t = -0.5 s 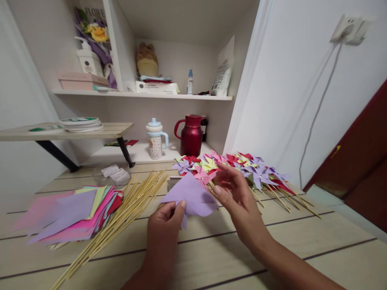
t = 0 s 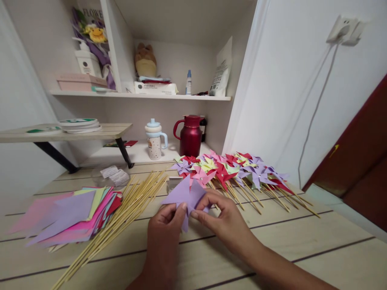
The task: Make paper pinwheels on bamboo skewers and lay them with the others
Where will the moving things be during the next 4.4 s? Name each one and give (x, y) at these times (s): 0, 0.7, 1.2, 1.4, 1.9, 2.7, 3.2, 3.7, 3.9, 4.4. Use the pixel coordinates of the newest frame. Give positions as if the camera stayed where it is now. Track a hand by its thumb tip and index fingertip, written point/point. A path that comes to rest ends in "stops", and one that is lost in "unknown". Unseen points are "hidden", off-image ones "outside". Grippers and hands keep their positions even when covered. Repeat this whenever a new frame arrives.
purple paper pinwheel sheet: (187, 197) (191, 193) (188, 195) (189, 194) (190, 193) (193, 196) (178, 191) (185, 195) (184, 194) (187, 195)
left hand: (189, 204)/(189, 210) (188, 202)/(192, 201) (185, 202)/(189, 204) (186, 202)/(188, 204) (186, 202)/(188, 205) (188, 204)/(191, 206) (171, 194)/(176, 193) (179, 201)/(182, 202) (179, 201)/(183, 206) (184, 203)/(186, 201)
right hand: (193, 211)/(201, 216) (197, 204)/(203, 207) (194, 210)/(200, 211) (195, 211)/(200, 210) (197, 206)/(197, 206) (196, 207)/(203, 173) (196, 210)/(196, 184) (194, 216)/(191, 209) (192, 215)/(197, 218) (195, 207)/(199, 212)

